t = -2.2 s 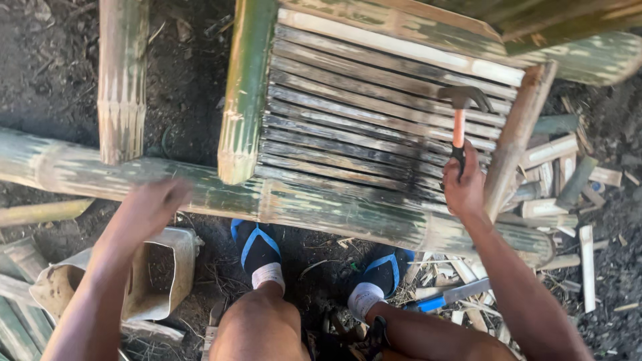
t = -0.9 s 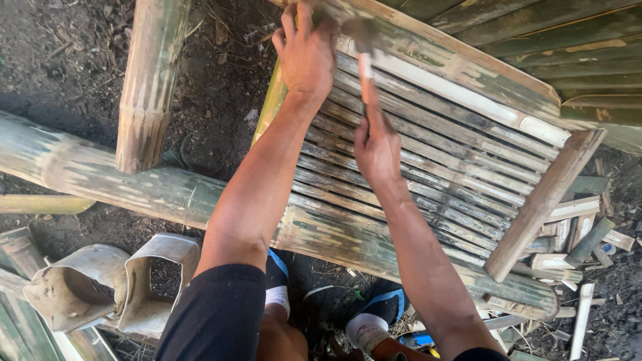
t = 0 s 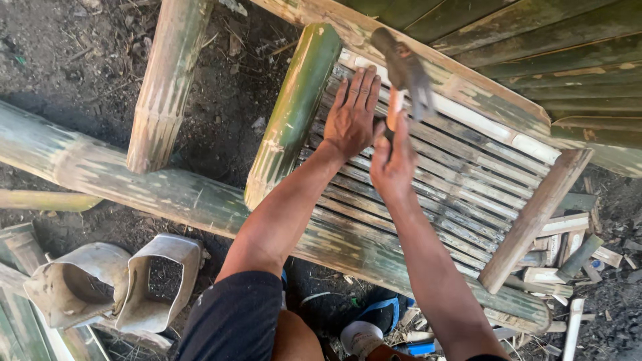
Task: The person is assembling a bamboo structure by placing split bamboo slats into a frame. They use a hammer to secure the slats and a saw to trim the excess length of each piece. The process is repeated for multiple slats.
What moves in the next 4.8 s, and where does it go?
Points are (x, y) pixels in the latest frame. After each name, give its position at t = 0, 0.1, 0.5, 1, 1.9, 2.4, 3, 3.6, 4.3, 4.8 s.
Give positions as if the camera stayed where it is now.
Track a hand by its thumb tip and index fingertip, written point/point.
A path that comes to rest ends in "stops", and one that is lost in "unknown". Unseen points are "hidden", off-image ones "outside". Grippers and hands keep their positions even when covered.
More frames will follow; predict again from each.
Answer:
claw hammer: (395, 105) (368, 87) (385, 68) (370, 81) (473, 149) (463, 151) (467, 157) (463, 145) (493, 166) (457, 168)
left hand: (378, 127)/(375, 84) (371, 127)/(373, 88) (341, 138)/(352, 108) (174, 273)/(169, 268) (249, 194)/(244, 184) (471, 106)/(475, 100) (468, 105)/(470, 101) (435, 126)/(447, 93) (436, 126)/(448, 91) (329, 173)/(333, 145)
right hand: (386, 135)/(406, 108) (371, 125)/(377, 93) (384, 111)/(399, 77) (375, 132)/(382, 95) (473, 184)/(505, 163) (469, 181)/(496, 159) (480, 181)/(491, 172) (470, 174)/(476, 169) (498, 188)/(499, 180) (452, 201)/(474, 191)

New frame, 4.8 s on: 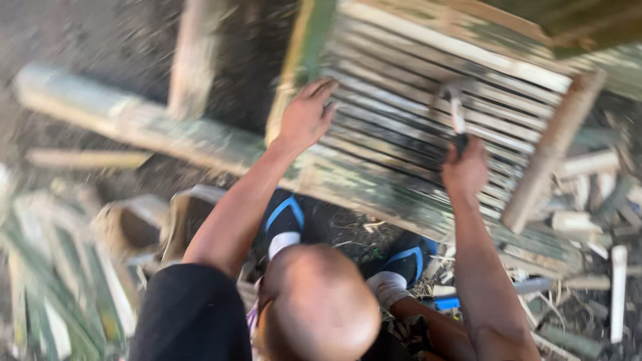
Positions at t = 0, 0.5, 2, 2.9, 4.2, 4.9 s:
claw hammer: (458, 122) (439, 168) stops
weathered gray-brown bamboo slat: hidden (73, 287) (150, 207) (326, 119) (334, 119) (443, 203)
left hand: (332, 109)/(335, 82) (110, 291)/(110, 285) (122, 266)/(101, 237) (331, 150)/(322, 113) (315, 171)/(318, 154) (470, 226)/(459, 205)
right hand: (451, 145)/(470, 133) (273, 220)/(272, 207) (264, 208)/(256, 186) (298, 208)/(298, 209) (484, 275)/(489, 273) (421, 300)/(425, 309)

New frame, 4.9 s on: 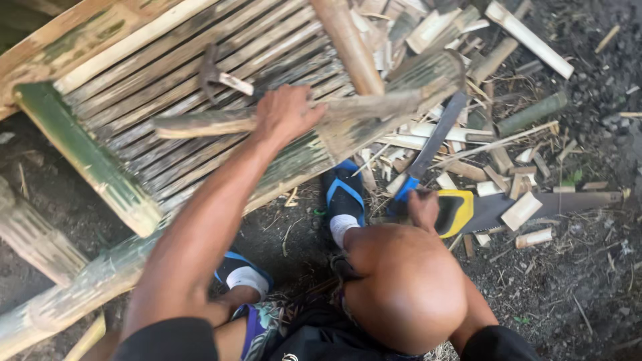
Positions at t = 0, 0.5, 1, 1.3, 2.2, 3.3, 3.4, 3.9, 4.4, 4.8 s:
blue-handled machete: (429, 148) (476, 141) (403, 91) (411, 89) (448, 72) (427, 91) (432, 88) (505, 65) stops
weathered gray-brown bamboo slat: (291, 114) (362, 121) (368, 125) (376, 120) (401, 121) (385, 143) (357, 133) (198, 87) (180, 125) (186, 132)
left hand: (326, 109)/(308, 101) (393, 110)/(373, 107) (391, 113)/(368, 101) (355, 153)/(341, 112) (371, 173)/(375, 148) (357, 173)/(354, 137) (340, 154)/(352, 114) (139, 172)/(100, 134) (221, 295)/(214, 292) (213, 283)/(219, 284)
right hand: (410, 189)/(425, 192) (417, 186)/(434, 181) (407, 156)/(417, 140) (408, 154)/(419, 147) (439, 132)/(453, 125) (429, 142)/(429, 145) (432, 139)/(440, 136) (245, 127)/(234, 96) (203, 158)/(194, 126) (202, 162)/(192, 131)

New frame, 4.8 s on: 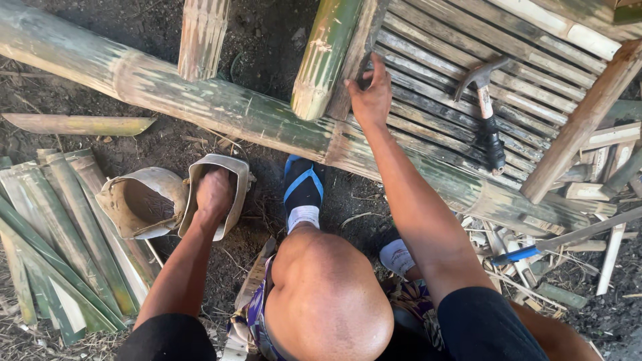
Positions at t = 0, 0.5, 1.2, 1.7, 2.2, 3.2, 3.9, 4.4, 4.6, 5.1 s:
claw hammer: (487, 112) (487, 112) (496, 42) outside outside outside (378, 157) (379, 158) (386, 162) (379, 156)
weathered gray-brown bamboo slat: (361, 45) (369, 38) (369, 33) (368, 28) (373, 23) hidden (374, 56) stops
left hand: (223, 175)/(225, 181) (233, 187)/(231, 186) outside outside outside outside (234, 197)/(233, 192) (289, 161)/(291, 154) (352, 118)/(353, 110) (351, 113)/(352, 109)
right hand: (348, 84)/(375, 54) (498, 101)/(514, 90) (485, 68)/(493, 60) (457, 5)/(461, 8) (469, 9)/(470, 6) (444, 19)/(441, 29) (376, 172)/(375, 178) (375, 174)/(370, 179) (382, 179)/(376, 182) (376, 173)/(378, 171)

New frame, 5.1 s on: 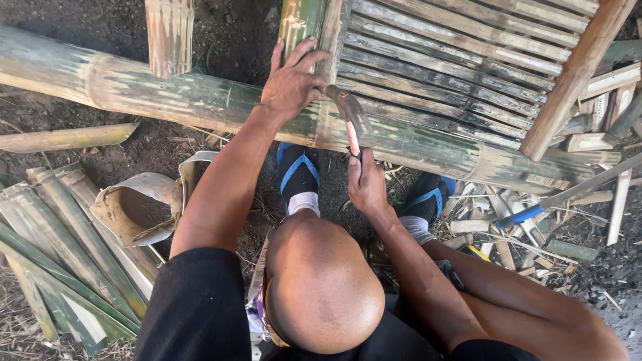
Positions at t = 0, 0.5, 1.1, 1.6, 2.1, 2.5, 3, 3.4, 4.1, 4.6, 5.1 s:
claw hammer: (353, 140) (352, 136) (355, 125) (357, 119) (413, 99) stops
weathered gray-brown bamboo slat: (335, 35) (334, 25) (331, 23) (328, 26) (309, 29) stops
bunch of split bamboo slats: (92, 241) (92, 241) (92, 241) (92, 241) (92, 241) (92, 241) (134, 246) (139, 248) (83, 280) (140, 95) (189, 69)
left hand: (319, 99)/(320, 95) (315, 99)/(317, 96) (311, 83)/(320, 70) (306, 87)/(321, 69) (165, 200)/(159, 192) (153, 286)/(111, 310) (180, 284)/(139, 293) (180, 281)/(144, 291) (120, 323)/(104, 332) (137, 168)/(96, 137) (135, 104)/(138, 86)
right hand: (353, 158)/(355, 156) (352, 154)/(359, 151) (353, 145)/(363, 138) (361, 141)/(372, 137) (316, 124)/(312, 111) (241, 191)/(237, 180) (240, 202)/(237, 191) (239, 206)/(238, 195) (238, 193)/(236, 183) (265, 182)/(264, 170) (310, 168)/(310, 158)

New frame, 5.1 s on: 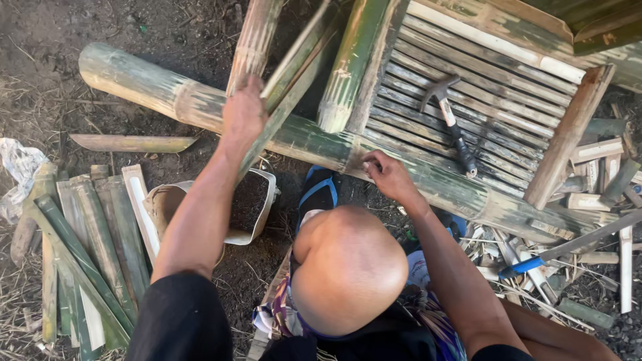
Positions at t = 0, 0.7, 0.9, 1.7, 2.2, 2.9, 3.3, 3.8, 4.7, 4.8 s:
blue-handled machete: (572, 246) (572, 246) (572, 246) (572, 246) (572, 246) (572, 246) (572, 246) (625, 245) (638, 232) outside
bunch of split bamboo slats: (286, 85) (307, 79) stops
green bamboo slat: (291, 100) (386, 103) (395, 107) (388, 103) (390, 97) (393, 93) (377, 89) (457, 153) (486, 204) (496, 207)
left hand: (253, 99)/(257, 88) (371, 99)/(402, 102) (391, 114)/(397, 118) (378, 133)/(391, 127) (374, 138)/(385, 129) (376, 139)/(385, 122) (360, 139)/(363, 125) (482, 175)/(470, 157) (502, 219)/(500, 193) (478, 215)/(491, 186)
right hand: (367, 166)/(367, 159) (410, 187)/(400, 184) (378, 191)/(376, 183) (365, 175)/(358, 179) (414, 177)/(413, 189) (518, 250)/(518, 252) (476, 252)/(484, 255) (500, 255)/(505, 260) (504, 241)/(511, 241) (506, 242)/(515, 242)

